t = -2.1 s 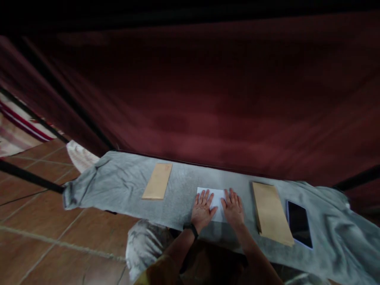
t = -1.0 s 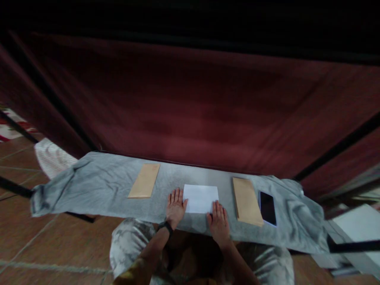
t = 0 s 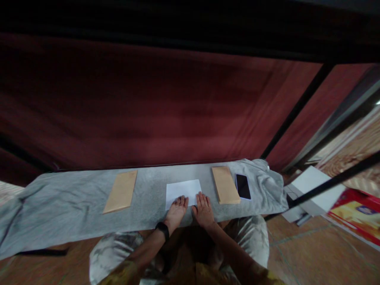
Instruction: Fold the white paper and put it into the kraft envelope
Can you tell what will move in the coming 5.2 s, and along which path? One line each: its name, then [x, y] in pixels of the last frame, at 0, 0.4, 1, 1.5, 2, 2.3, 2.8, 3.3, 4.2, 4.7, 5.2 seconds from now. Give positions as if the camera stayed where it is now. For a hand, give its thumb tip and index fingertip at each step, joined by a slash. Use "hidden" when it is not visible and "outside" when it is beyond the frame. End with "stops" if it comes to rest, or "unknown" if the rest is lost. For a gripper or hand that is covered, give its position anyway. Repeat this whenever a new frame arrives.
white paper sheet: [184, 195] [185, 189] [191, 189] [190, 195] stops
left hand: [180, 209]/[188, 199] [183, 200]/[191, 194] [181, 198]/[180, 194] unknown
right hand: [194, 207]/[197, 196] [194, 200]/[192, 191] [199, 194]/[197, 193] [202, 197]/[206, 202] unknown

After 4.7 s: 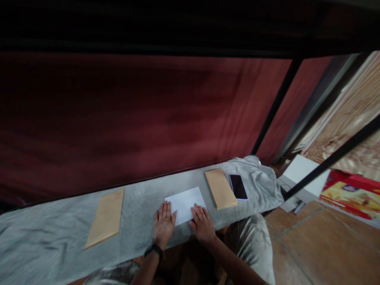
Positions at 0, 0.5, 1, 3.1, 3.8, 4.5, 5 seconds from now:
white paper sheet: [185, 206] [185, 207] [185, 206] [186, 213] [186, 217] [183, 207] [183, 208]
left hand: [174, 214]/[169, 203] [197, 208]/[195, 196] [180, 208]/[176, 198] [172, 234]/[182, 222] [170, 234]/[181, 227] [172, 218]/[172, 217] [173, 218]/[171, 218]
right hand: [191, 221]/[192, 209] [199, 221]/[197, 209] [191, 211]/[189, 200] [207, 223]/[202, 213] [204, 219]/[195, 218] [198, 209]/[197, 210] [188, 215]/[186, 206]

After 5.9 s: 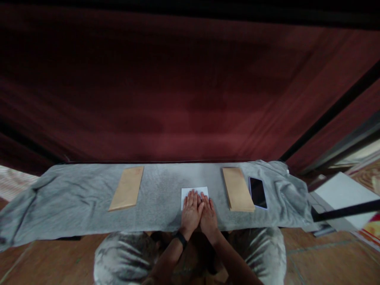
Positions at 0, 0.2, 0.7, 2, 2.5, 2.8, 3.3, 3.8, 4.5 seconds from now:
white paper sheet: [195, 198] [195, 198] [195, 198] [194, 197] [194, 190] [192, 193] [198, 200] stops
left hand: [200, 204]/[197, 194] [196, 204]/[191, 193] [193, 204]/[186, 192] [186, 211]/[195, 203] [193, 199]/[195, 198] [194, 203]/[196, 205] [184, 205]/[181, 198] [194, 206]/[196, 198] [194, 207]/[190, 195]
right hand: [200, 210]/[197, 197] [200, 209]/[198, 197] [208, 205]/[210, 193] [205, 204]/[205, 194] [215, 200]/[213, 193] [209, 203]/[205, 201] [214, 202]/[211, 195] [214, 204]/[212, 196] [206, 205]/[207, 193]

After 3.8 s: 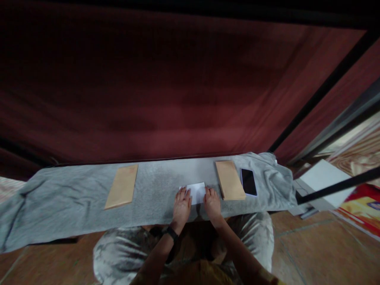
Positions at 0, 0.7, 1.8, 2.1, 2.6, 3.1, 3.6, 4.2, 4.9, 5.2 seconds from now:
left hand: [189, 199]/[190, 192] [189, 200]/[185, 189] [189, 200]/[186, 189] [190, 200]/[186, 189] [188, 203]/[186, 191] [185, 209]/[191, 200] [188, 204]/[193, 201] [188, 202]/[184, 198] [189, 200]/[184, 193] [185, 200]/[180, 189]
right hand: [208, 196]/[206, 188] [200, 197]/[201, 186] [204, 201]/[202, 193] [199, 202]/[198, 191] [204, 206]/[203, 195] [204, 206]/[203, 195] [203, 203]/[197, 198] [197, 199]/[196, 199] [205, 193]/[206, 195] [205, 197]/[205, 191]

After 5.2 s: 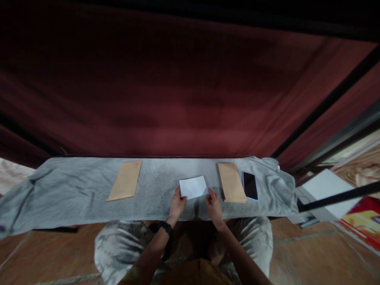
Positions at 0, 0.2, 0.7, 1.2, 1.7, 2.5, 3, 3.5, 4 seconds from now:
left hand: [186, 198]/[182, 187] [185, 197]/[181, 186] [191, 199]/[192, 189] [195, 203]/[196, 192] stops
right hand: [206, 197]/[206, 191] [202, 200]/[201, 190] [199, 203]/[197, 193] [223, 188]/[225, 179] [244, 183]/[255, 185] [243, 182]/[255, 184] [243, 182]/[255, 184] [245, 182]/[255, 185] [247, 181]/[257, 181]

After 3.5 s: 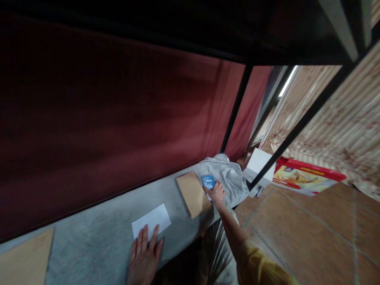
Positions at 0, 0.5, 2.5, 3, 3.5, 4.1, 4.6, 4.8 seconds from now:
kraft envelope: [24, 263] [24, 263] [127, 256] [128, 269] [135, 272] [134, 272] [135, 274] [134, 276]
left hand: [157, 246]/[157, 230] [159, 244]/[156, 228] [132, 266]/[136, 258] [153, 280]/[143, 255] [150, 278]/[151, 242] [149, 269]/[154, 240] [149, 279]/[150, 248] [138, 283]/[141, 251]
right hand: [207, 187]/[216, 185] [207, 187]/[216, 182] [145, 267]/[140, 259] [157, 248]/[154, 247] [163, 246]/[163, 246] [171, 241]/[164, 244] [155, 248]/[154, 252] [154, 243]/[152, 251]

